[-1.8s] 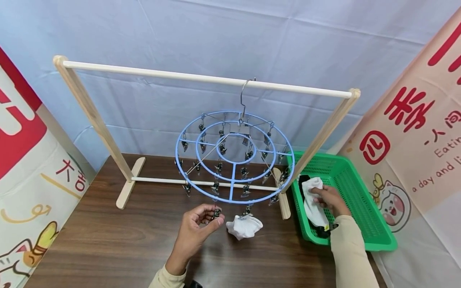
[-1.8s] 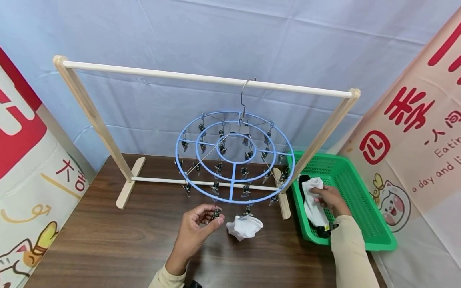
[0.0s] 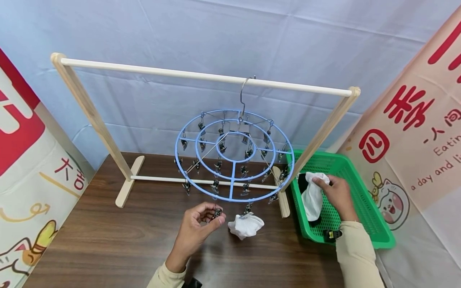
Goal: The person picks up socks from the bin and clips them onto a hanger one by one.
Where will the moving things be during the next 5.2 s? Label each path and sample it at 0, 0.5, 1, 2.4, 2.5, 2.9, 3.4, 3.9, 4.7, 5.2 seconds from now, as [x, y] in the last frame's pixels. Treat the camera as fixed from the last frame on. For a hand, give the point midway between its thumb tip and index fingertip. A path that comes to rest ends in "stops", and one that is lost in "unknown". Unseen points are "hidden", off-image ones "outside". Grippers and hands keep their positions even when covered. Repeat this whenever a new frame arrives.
white sock: [313, 194] [312, 187] [312, 188] [316, 189] [316, 189] [313, 192] [310, 196] [305, 209] [288, 229] [278, 234]
left hand: [228, 214] [229, 216] [230, 221] [242, 222] [242, 222] [242, 222] [240, 222] stops
right hand: [324, 183] [324, 177] [324, 177] [329, 176] [329, 177] [331, 177] [330, 180] [329, 192] [304, 208] [292, 215]

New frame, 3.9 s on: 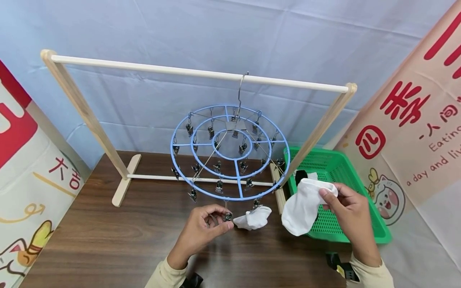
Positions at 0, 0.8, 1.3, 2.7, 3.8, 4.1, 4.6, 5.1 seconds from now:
white sock: [303, 206] [285, 227] [275, 232] [261, 238] [251, 238] [249, 238] [244, 239] [241, 239]
left hand: [238, 220] [237, 219] [236, 219] [233, 218] [227, 214] [225, 213] stops
right hand: [326, 189] [302, 206] [290, 212] [269, 221] [257, 222] [256, 221] [250, 223] [248, 223]

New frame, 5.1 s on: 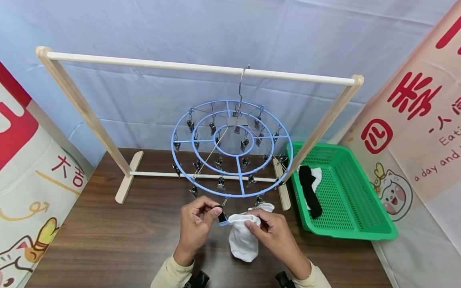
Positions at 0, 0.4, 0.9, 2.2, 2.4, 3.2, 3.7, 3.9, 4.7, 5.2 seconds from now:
white sock: [243, 237] [242, 237] [240, 239] [235, 239] [236, 239] [232, 240] stops
right hand: [250, 221] [249, 221] [244, 223] [238, 225] stops

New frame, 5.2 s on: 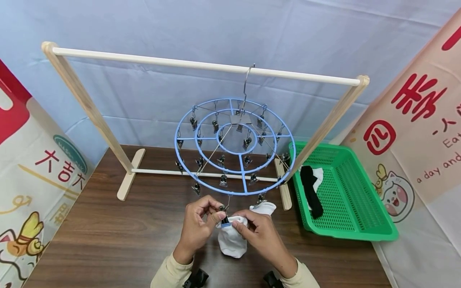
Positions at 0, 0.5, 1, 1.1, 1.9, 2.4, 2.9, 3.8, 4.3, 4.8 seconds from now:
left hand: [229, 211] [229, 210] [229, 209] [228, 209] [196, 196] [196, 190] [201, 188] [203, 188] [205, 191] [206, 195]

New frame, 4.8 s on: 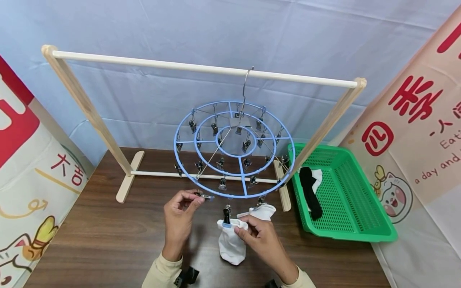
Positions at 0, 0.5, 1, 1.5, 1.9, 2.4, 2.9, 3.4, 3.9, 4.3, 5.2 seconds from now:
white sock: [231, 242] [230, 240] [232, 238] [227, 219] stops
right hand: [240, 226] [240, 226] [244, 226] [252, 221] [279, 202] [312, 178] [325, 171] [335, 167] [345, 165] [350, 164] [354, 161]

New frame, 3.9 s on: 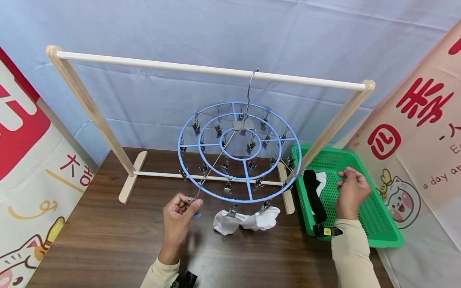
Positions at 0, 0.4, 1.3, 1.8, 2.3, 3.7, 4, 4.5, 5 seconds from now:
black sock: [314, 196] [314, 196] [314, 196] [314, 196] [314, 196] [316, 191] [318, 191] [320, 183] [322, 184]
left hand: [202, 203] [203, 204] [204, 204] [205, 204] [205, 205] [207, 208] [207, 209] stops
right hand: [351, 168] [356, 168] [360, 164] [349, 163] [331, 166] [314, 179] [317, 177] [329, 169] [323, 171]

